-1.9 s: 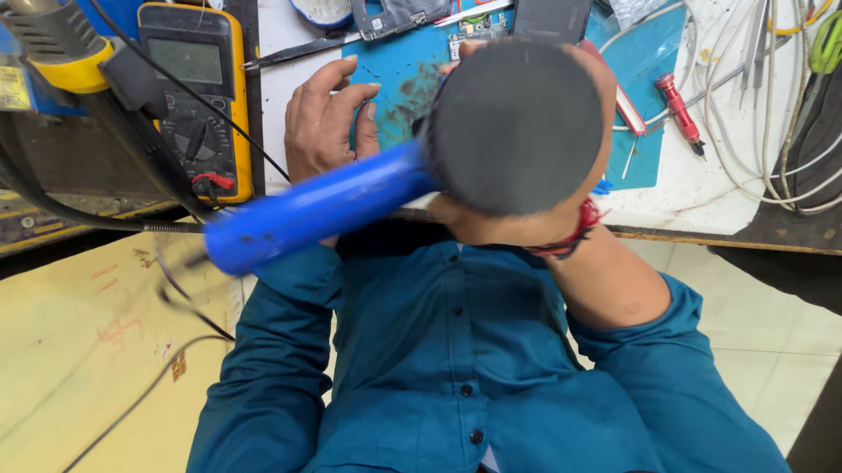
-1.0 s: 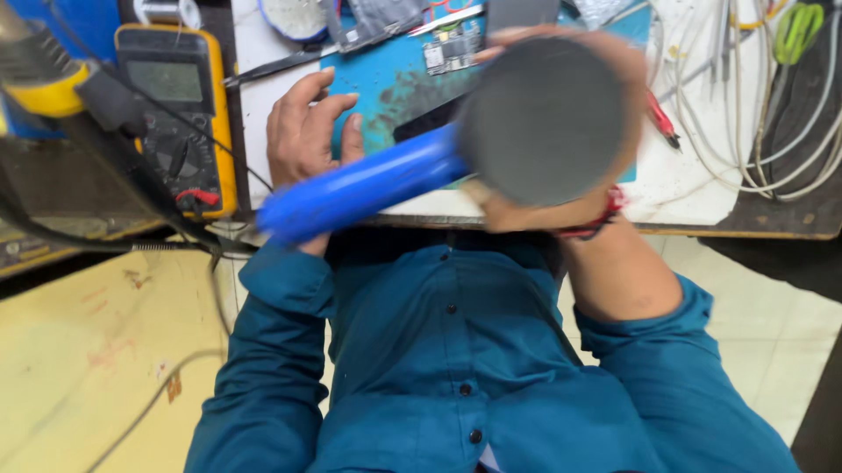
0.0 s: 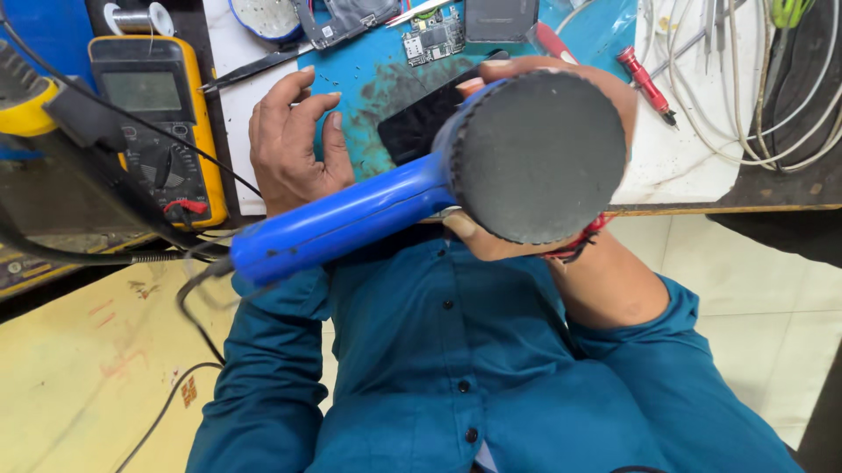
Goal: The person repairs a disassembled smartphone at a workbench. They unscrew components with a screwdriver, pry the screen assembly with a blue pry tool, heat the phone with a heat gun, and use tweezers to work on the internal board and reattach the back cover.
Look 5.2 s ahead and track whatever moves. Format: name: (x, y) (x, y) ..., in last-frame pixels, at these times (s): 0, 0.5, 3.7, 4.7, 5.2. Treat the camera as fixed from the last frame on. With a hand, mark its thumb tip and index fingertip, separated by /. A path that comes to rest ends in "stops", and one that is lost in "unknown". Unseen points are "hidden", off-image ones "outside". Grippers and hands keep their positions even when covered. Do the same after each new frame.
blue heat gun: (460, 177) (454, 215) (374, 136) (272, 340) (258, 303)
blue utility knife: (563, 173) (563, 173) (563, 173) (563, 173) (496, 167)
left hand: (335, 116)/(331, 105) (335, 115)/(332, 99) (334, 275)/(302, 196) (279, 359)/(269, 366) (267, 343)/(257, 355)
right hand: (442, 219)/(548, 85) (453, 246)/(536, 154) (403, 234)/(440, 169) (500, 217)/(528, 191) (501, 184)/(507, 157)

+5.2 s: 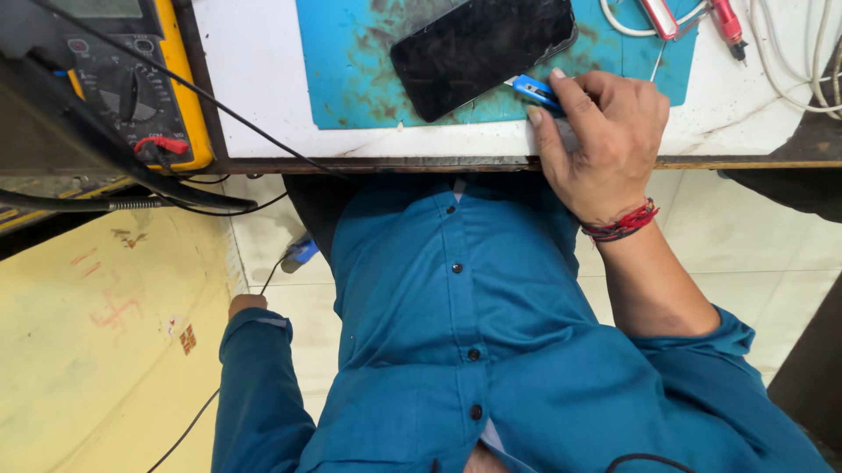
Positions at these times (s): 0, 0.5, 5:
blue utility knife: (542, 95) (544, 97) (509, 132)
left hand: (275, 287)/(265, 299) (351, 231)/(350, 225) unknown
right hand: (544, 116)/(557, 82) (545, 112)/(555, 89) (511, 148)/(518, 123)

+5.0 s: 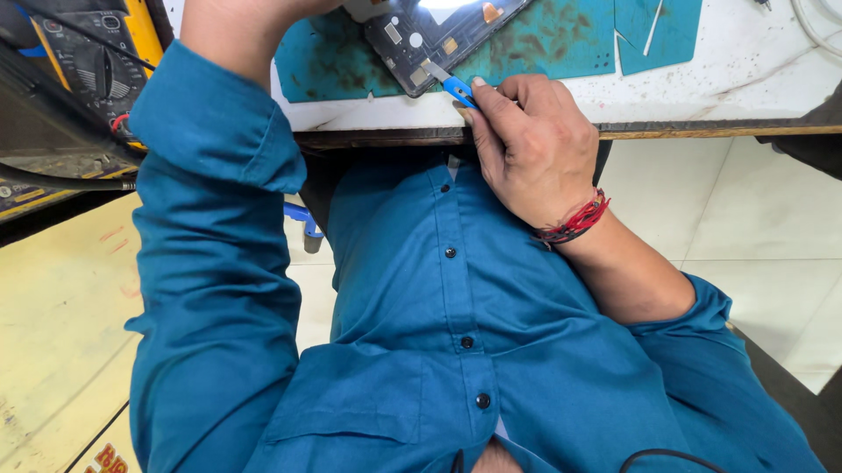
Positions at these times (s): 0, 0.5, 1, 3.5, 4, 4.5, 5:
black smartphone: (445, 26) (445, 26) (445, 26) outside outside outside outside
blue utility knife: (463, 93) (465, 92) (475, 81) outside stops
transparent phone back cover: (447, 24) (447, 24) (447, 24) (447, 24) outside outside outside
right hand: (470, 112)/(475, 84) (472, 112)/(479, 83) (484, 99)/(495, 76) outside (457, 77)/(469, 46) (509, 48)/(510, 18) (509, 49)/(507, 14)

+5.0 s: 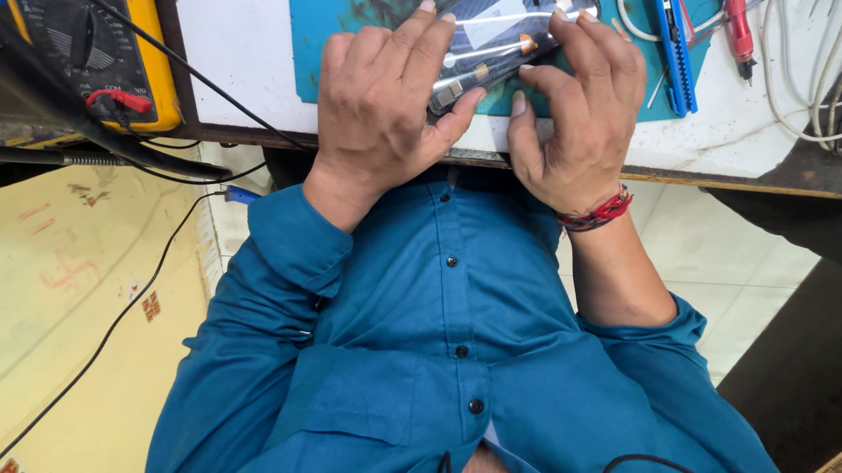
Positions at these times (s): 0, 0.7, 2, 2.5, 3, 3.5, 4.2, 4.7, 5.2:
black smartphone: (500, 37) (507, 33) (495, 32) (486, 32) (500, 28) (502, 28) (502, 27) (510, 51) (507, 90)
transparent phone back cover: (501, 32) (509, 30) (501, 21) (497, 7) outside (756, 21) hidden hidden hidden
left hand: (461, 97)/(439, 23) (470, 105)/(439, 32) (464, 108)/(432, 12) (472, 109)/(433, 11) (465, 104)/(444, 28) (465, 95)/(446, 27) (489, 89)/outside (489, 57)/(462, 45) (473, 118)/(484, 103)
right hand: (528, 104)/(533, 76) (516, 106)/(531, 69) (471, 49)/outside (522, 18)/outside outside outside (640, 46)/outside (618, 96)/(705, 15) (529, 131)/(518, 113)

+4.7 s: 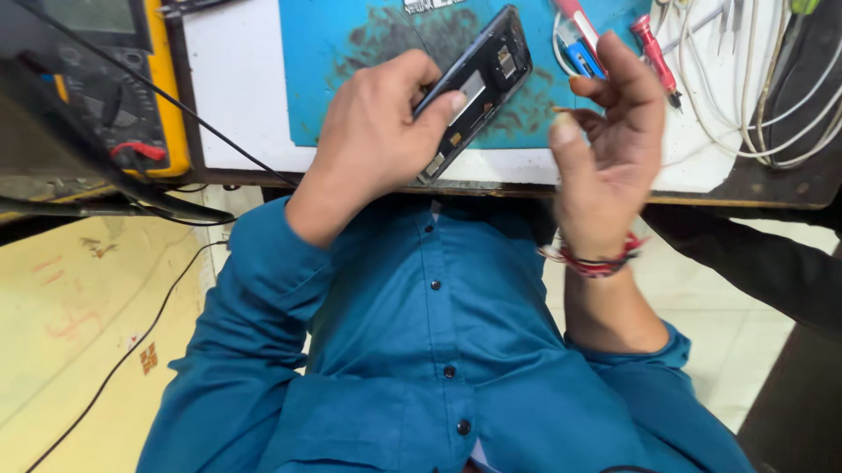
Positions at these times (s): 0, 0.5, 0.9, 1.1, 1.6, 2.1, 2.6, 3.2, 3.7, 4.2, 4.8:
black smartphone: (471, 95) (470, 126) (451, 147) (454, 151) (463, 166) (463, 179) (468, 178) (455, 171) (456, 165) (459, 169) (460, 172)
left hand: (453, 100)/(429, 92) (439, 149)/(450, 137) (438, 161)/(445, 148) (441, 164)/(447, 149) (448, 180)/(453, 175) (448, 184)/(452, 191) (451, 179)/(461, 182) (438, 177)/(452, 173) (439, 170)/(452, 161) (447, 171)/(452, 174) (444, 172)/(451, 173)
right hand: (562, 124)/(624, 56) (493, 160)/(483, 146) (495, 156)/(494, 133) (502, 136)/(503, 137) (524, 101)/(520, 85) (521, 102)/(564, 84) (537, 98)/(576, 87) (723, 95)/(707, 95) (721, 72)/(702, 94) (516, 90)/(517, 105) (533, 97)/(519, 125)

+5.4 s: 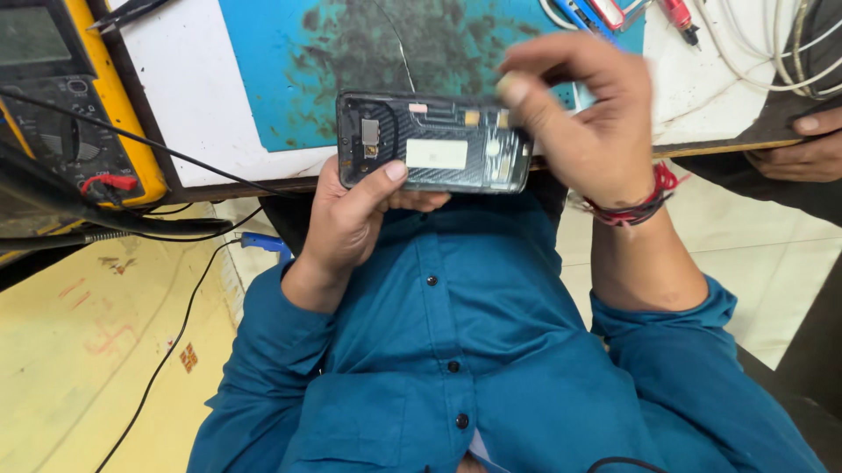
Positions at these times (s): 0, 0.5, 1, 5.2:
black smartphone: (434, 143) (457, 105) (439, 86) (442, 64)
blue utility knife: (584, 16) (583, 26) (570, 48) hidden
left hand: (396, 163)/(425, 143) (398, 178)/(455, 156) (452, 189)/(465, 141) (477, 140)/(398, 13)
right hand: (513, 83)/(519, 67) (587, 68)/(605, 33) (589, 77)/(593, 58) unknown

